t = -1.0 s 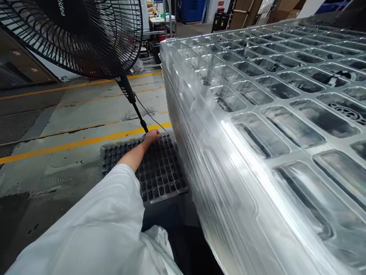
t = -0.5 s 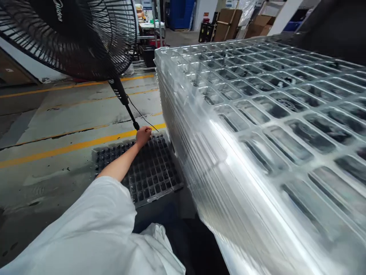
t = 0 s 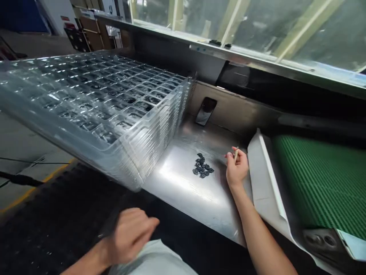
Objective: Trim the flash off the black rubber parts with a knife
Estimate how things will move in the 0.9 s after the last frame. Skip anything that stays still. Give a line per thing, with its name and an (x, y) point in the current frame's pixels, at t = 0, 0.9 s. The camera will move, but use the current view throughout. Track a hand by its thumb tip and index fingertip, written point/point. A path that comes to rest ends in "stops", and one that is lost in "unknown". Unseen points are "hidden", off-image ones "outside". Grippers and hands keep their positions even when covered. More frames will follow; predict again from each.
knife with cream handle: (236, 155) (218, 154)
left hand: (146, 222)/(155, 221) (224, 144)/(220, 147)
right hand: (228, 152)/(232, 149) (222, 153)/(218, 144)

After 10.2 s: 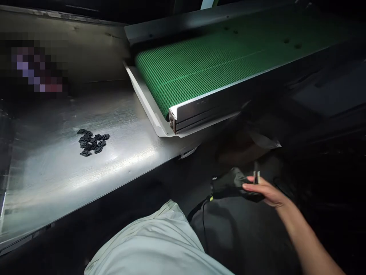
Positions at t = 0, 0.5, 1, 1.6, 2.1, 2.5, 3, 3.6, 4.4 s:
knife with cream handle: hidden (294, 150) (237, 134) (233, 128) (230, 136) (227, 142) (222, 135) (216, 145) (209, 143)
olive green zip pouch with black strap: hidden (238, 154) (209, 142) (210, 140) (208, 140) (206, 143) (201, 142) (200, 143) (197, 143)
black cable with yellow tag: hidden (198, 174) hidden hidden hidden hidden (193, 152) stops

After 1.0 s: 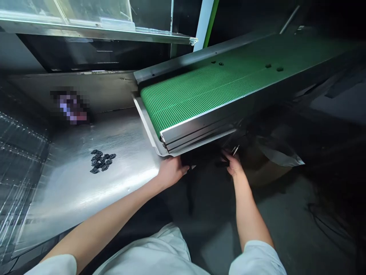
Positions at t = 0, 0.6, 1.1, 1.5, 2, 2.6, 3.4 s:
knife with cream handle: (235, 150) (232, 145) (229, 152) (226, 159) (219, 152) (213, 162) (206, 161)
olive green zip pouch with black strap: (206, 160) (208, 157) (203, 158) (204, 160) (197, 159) (198, 161) (194, 160)
left hand: (185, 168)/(184, 161) (190, 165)/(189, 161) (190, 163)/(189, 158) (192, 164)/(190, 160) (182, 169)/(183, 162) (161, 155)/(155, 130) (149, 156)/(150, 155)
right hand: (222, 150)/(224, 154) (225, 139)/(226, 146) unknown

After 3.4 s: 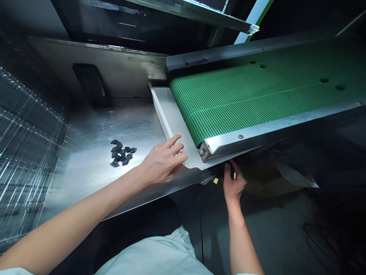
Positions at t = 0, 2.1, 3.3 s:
knife with cream handle: (235, 175) (83, 149) (116, 149)
left hand: (180, 162)/(180, 161) (96, 131)/(102, 144) unknown
right hand: (228, 165)/(228, 159) (89, 139)/(81, 142) (109, 142)/(111, 139)

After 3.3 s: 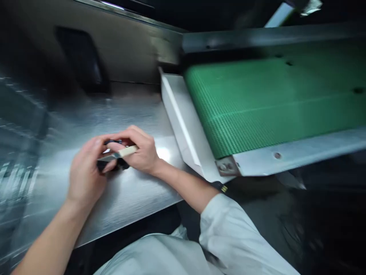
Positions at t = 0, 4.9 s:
knife with cream handle: (119, 154) (285, 198)
black cable with yellow tag: (224, 189) (239, 193)
right hand: (111, 145)/(113, 140) (280, 188)/(278, 191)

